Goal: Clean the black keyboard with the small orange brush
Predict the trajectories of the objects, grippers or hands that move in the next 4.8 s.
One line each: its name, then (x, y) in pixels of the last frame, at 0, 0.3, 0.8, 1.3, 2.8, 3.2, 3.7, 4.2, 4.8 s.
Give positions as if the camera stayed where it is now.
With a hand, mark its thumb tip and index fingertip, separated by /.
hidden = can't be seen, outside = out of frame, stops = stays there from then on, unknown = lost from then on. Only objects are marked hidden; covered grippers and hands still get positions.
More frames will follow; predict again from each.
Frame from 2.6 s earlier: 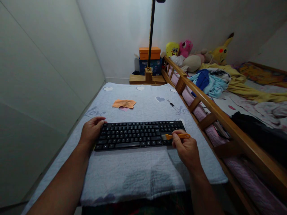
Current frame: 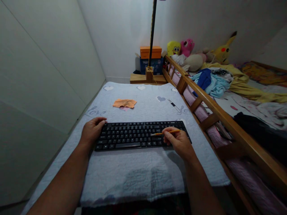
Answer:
small orange brush: (165, 133) (170, 133) (165, 134) (167, 128) (170, 127) (166, 126) (170, 124) (167, 124) (169, 124)
left hand: (106, 122)/(107, 120) (106, 122)/(107, 120) (106, 122)/(107, 121) (107, 122)/(108, 121) (106, 122)/(107, 120) (99, 119)/(100, 117) (102, 118)/(105, 118) (105, 119)/(107, 119) (105, 120)/(107, 119)
right hand: (163, 131)/(162, 134) (168, 131)/(167, 133) (163, 132)/(162, 135) (166, 125)/(164, 128) (169, 126)/(167, 128) (164, 125)/(162, 127) (170, 123)/(168, 125) (165, 122)/(162, 125) (168, 122)/(166, 123)

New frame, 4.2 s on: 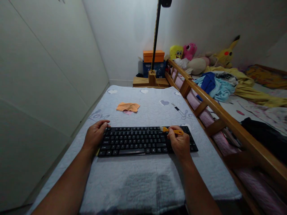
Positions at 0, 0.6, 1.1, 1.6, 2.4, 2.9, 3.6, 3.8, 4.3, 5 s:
small orange brush: (172, 130) (174, 129) (176, 132) (170, 130) (167, 129) (168, 129) (163, 128) (162, 129) (160, 129) (162, 125)
right hand: (170, 128)/(167, 131) (173, 127)/(170, 129) (176, 128)/(173, 133) (170, 129)/(166, 129) (165, 127)/(162, 131) (167, 127)/(164, 131) (161, 126)/(158, 131) (160, 127)/(157, 131) (158, 127)/(155, 128) (160, 124)/(158, 124)

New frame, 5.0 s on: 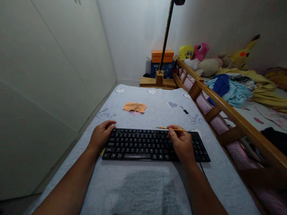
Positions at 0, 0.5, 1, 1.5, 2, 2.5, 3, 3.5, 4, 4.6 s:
small orange brush: (171, 129) (166, 123) (170, 124) (176, 125) (175, 126) (168, 129) (176, 129) (179, 133) (179, 133) (177, 135)
right hand: (169, 128)/(167, 128) (164, 120)/(163, 124) (169, 121)/(168, 124) (175, 122)/(174, 125) (173, 124)/(171, 126) (167, 127)/(165, 130) (175, 127)/(173, 132) (177, 132)/(175, 134) (178, 131)/(175, 134) (177, 132)/(174, 138)

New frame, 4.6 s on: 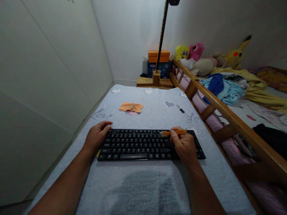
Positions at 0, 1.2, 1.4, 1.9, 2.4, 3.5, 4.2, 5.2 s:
small orange brush: (173, 133) (176, 136) (177, 139) (173, 136) (172, 138) (172, 143) (176, 143) (178, 142)
right hand: (172, 130)/(170, 136) (175, 131)/(172, 138) (175, 133)/(173, 141) (171, 133)/(168, 137) (170, 135)/(168, 141) (169, 141)/(167, 143) (175, 143)/(173, 146) (177, 141)/(176, 145)

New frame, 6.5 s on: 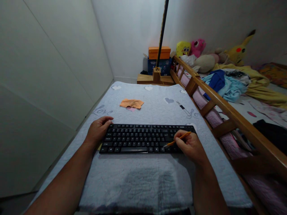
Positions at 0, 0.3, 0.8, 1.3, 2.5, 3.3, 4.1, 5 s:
small orange brush: (177, 140) (184, 138) (157, 143) (163, 143) (163, 143) (158, 139) (166, 138) (174, 134)
right hand: (175, 139)/(175, 143) (181, 135)/(181, 140) (156, 144)/(154, 146) (161, 144)/(159, 147) (162, 143)/(160, 146) (157, 139)/(155, 142) (164, 137)/(164, 140) (173, 133)/(172, 136)

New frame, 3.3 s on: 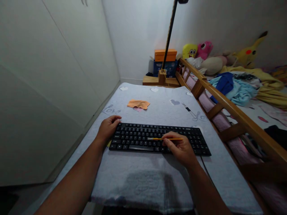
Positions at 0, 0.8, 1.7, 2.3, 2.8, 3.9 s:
small orange brush: (165, 139) (173, 138) (181, 135) (182, 135) (178, 136) (176, 133)
right hand: (164, 139)/(162, 141) (171, 137)/(170, 141) (180, 134)/(179, 137) (180, 134)/(179, 138) (176, 134)/(175, 138) (174, 132)/(173, 135)

